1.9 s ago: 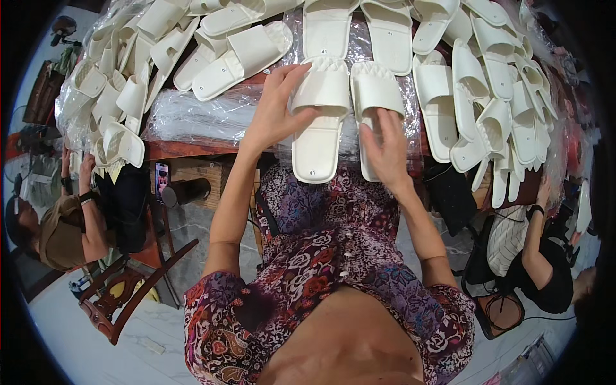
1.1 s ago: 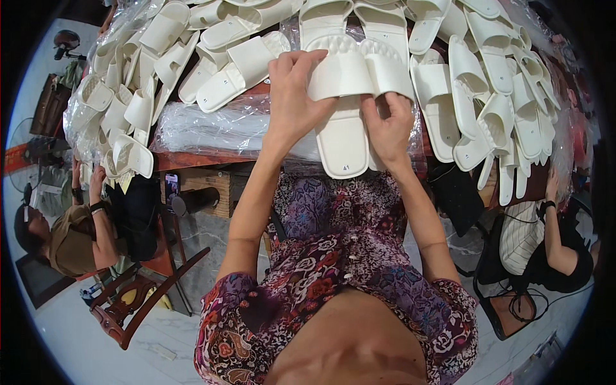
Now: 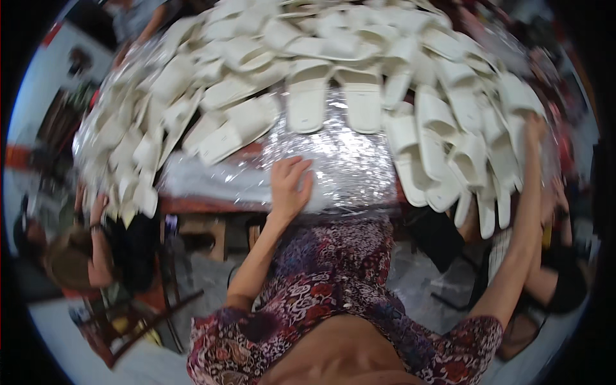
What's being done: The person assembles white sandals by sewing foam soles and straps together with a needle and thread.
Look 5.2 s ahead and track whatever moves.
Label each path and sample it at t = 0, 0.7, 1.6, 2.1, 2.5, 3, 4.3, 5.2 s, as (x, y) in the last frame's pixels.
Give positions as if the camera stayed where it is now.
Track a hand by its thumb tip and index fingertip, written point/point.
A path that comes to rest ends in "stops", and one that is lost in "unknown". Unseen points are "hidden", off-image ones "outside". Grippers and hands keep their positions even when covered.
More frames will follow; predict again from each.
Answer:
white slide sandal: (520, 104) (502, 102) hidden hidden hidden hidden hidden hidden
white slide sandal: (530, 104) (516, 104) hidden hidden hidden hidden hidden hidden
white slide sandal: hidden (218, 64) (218, 64) (218, 64) (218, 64) (218, 64) (210, 73) (215, 170)
white slide sandal: hidden hidden hidden hidden hidden hidden (253, 123) (321, 136)
left hand: (308, 174)/(308, 163) (302, 179)/(301, 169) (294, 165)/(293, 151) (233, 132)/(224, 124) (244, 132)/(239, 125) (232, 112)/(226, 111) (216, 76)/(187, 45) (208, 185)/(189, 140)
right hand: (530, 107)/(535, 113) (504, 136)/(511, 144) (362, 168)/(363, 153) (358, 172)/(360, 158) (328, 145)/(325, 131) (268, 126)/(269, 107) (307, 126)/(302, 121) (335, 144)/(331, 131)

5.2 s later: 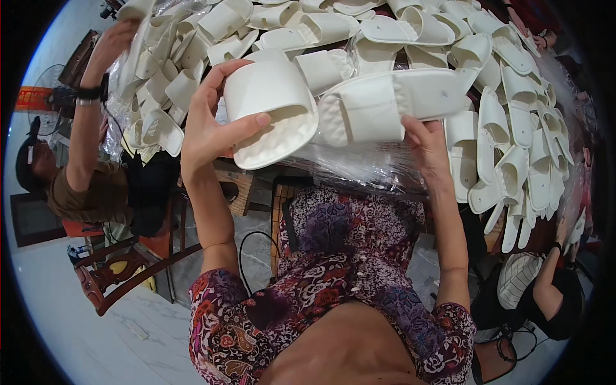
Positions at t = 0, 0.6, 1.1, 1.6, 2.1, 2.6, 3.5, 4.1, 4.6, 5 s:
white slide sandal: (271, 106) (305, 117) (304, 123) (294, 135) (305, 129) (301, 132) (294, 123) (273, 144) (268, 156) (280, 146)
white slide sandal: (390, 104) (380, 145) (390, 145) (409, 166) (387, 132) (392, 133) (308, 144) (311, 132) (315, 117) (339, 116)
left hand: (264, 117)/(250, 66) (318, 129)/(300, 91) (317, 139)/(297, 100) (299, 150)/(281, 102) (319, 151)/(303, 107) (305, 146)/(296, 114) (271, 135)/(265, 114) (273, 164)/(263, 156) (257, 185)/(251, 173) (258, 170)/(264, 154)
right hand: (403, 116)/(400, 102) (404, 163)/(396, 155) (385, 124)/(399, 104) (407, 186)/(412, 155) (390, 165)/(385, 158) (414, 179)/(409, 162) (301, 136)/(308, 119) (307, 121)/(304, 110) (316, 128)/(324, 122) (339, 127)/(349, 120)

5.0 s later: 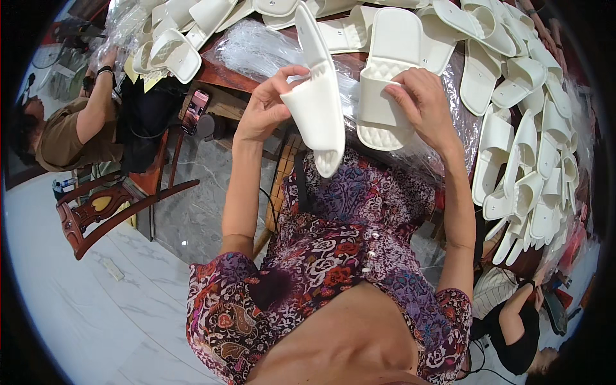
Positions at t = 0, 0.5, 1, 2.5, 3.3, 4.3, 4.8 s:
white slide sandal: (318, 92) (306, 86) (354, 63) (402, 108) (405, 100) (401, 101) (406, 94)
white slide sandal: (390, 80) (419, 86) (450, 107) (469, 110) (458, 116) stops
left hand: (286, 114)/(295, 97) (257, 67)/(323, 57) (304, 74)/(334, 51) (367, 107)/(378, 105) (378, 92)/(397, 80) (385, 85)/(401, 59) (415, 121)/(425, 110)
right hand: (388, 91)/(399, 87) (418, 93)/(425, 91) (452, 99)/(454, 102) (484, 128)/(487, 114) (421, 124)/(424, 110) (410, 115)/(410, 108) (427, 128)/(429, 118)

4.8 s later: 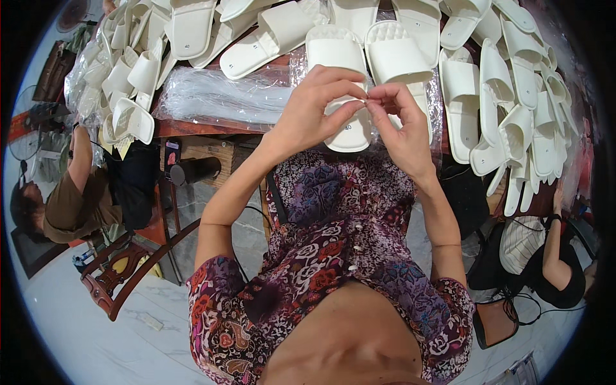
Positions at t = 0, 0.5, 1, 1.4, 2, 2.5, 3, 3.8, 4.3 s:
thin clear plastic thread: (366, 100) (370, 98) (380, 109) (385, 110) (386, 108) (382, 105) (380, 100) (382, 106) (380, 100)
left hand: (356, 104)/(362, 89) (365, 105)/(365, 101) (371, 114)/(371, 106) (379, 112)/(384, 99) (377, 112)/(380, 103) (376, 109)/(376, 109) stops
right hand: (372, 105)/(372, 94) (375, 103)/(374, 95) (386, 112)/(384, 109) (388, 119)/(391, 115) (388, 115)/(393, 108) (385, 109)/(390, 106) (383, 105)/(389, 102) (385, 107)/(383, 103) (385, 105)/(386, 99)

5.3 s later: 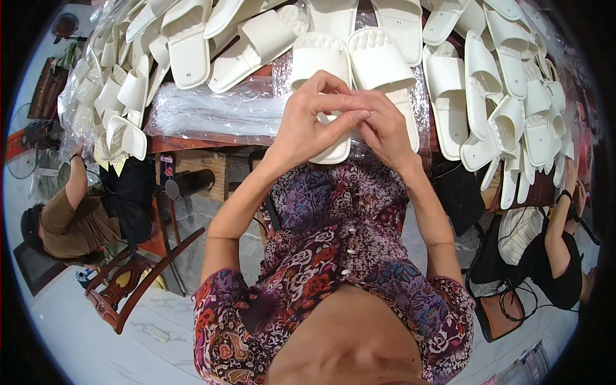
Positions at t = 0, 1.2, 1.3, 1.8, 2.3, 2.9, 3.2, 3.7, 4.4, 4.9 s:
white slide sandal: (321, 82) (393, 117) (432, 124) (508, 209) (442, 116) (385, 96) stops
white slide sandal: (385, 81) (385, 81) (385, 81) (380, 91) (330, 80) (328, 97) (328, 96) stops
thin clear plastic thread: (370, 113) hidden hidden hidden hidden hidden hidden (373, 127) (376, 120) (374, 66)
left hand: (359, 117)/(365, 104) (360, 97)/(372, 74) (373, 99)/(375, 74) (361, 81)/(360, 50) (302, 54)/(308, 32) (305, 85)/(315, 59) (308, 86)/(313, 56) (373, 120)/(378, 120) (373, 104)/(375, 83) (375, 43)/(375, 40)
right hand: (357, 117)/(355, 105) (422, 108)/(431, 99) (458, 123)/(467, 117) (500, 204)/(512, 198) (463, 113)/(471, 111) (406, 93)/(413, 87) (410, 101)/(418, 97) (381, 140)/(383, 136) (384, 133)/(381, 140) (379, 89)/(372, 98)

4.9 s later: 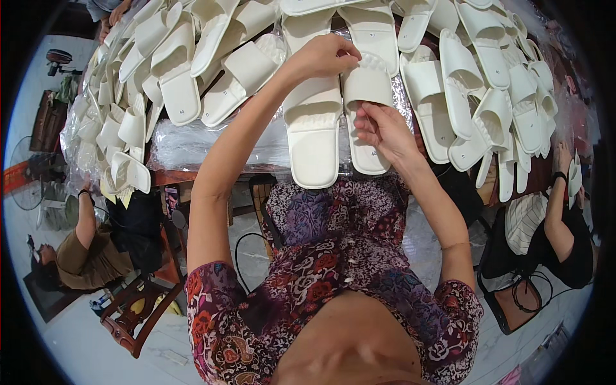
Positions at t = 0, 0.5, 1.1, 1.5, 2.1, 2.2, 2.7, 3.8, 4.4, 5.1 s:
thin clear plastic thread: (354, 82) (350, 85) (340, 49) (326, 47) (324, 60) (321, 63) (322, 68) (346, 80) (351, 115) (343, 133)
left hand: (353, 60)/(353, 56) (355, 65)/(351, 66) (337, 49)/(332, 47) (321, 45)/(315, 43) (311, 99)/(309, 87) (319, 125)/(316, 109) (313, 112)/(314, 97) (317, 109)/(326, 106) (323, 106)/(322, 113) (329, 126)/(333, 131)
right hand: (362, 104)/(356, 113) (362, 101)/(353, 98) (367, 109)/(355, 107) (375, 80)/(375, 65) (332, 58)/(328, 53) (329, 60)/(324, 56) (331, 62)/(325, 62) (366, 77)/(366, 71) (373, 131)/(378, 133) (359, 148)/(348, 148)

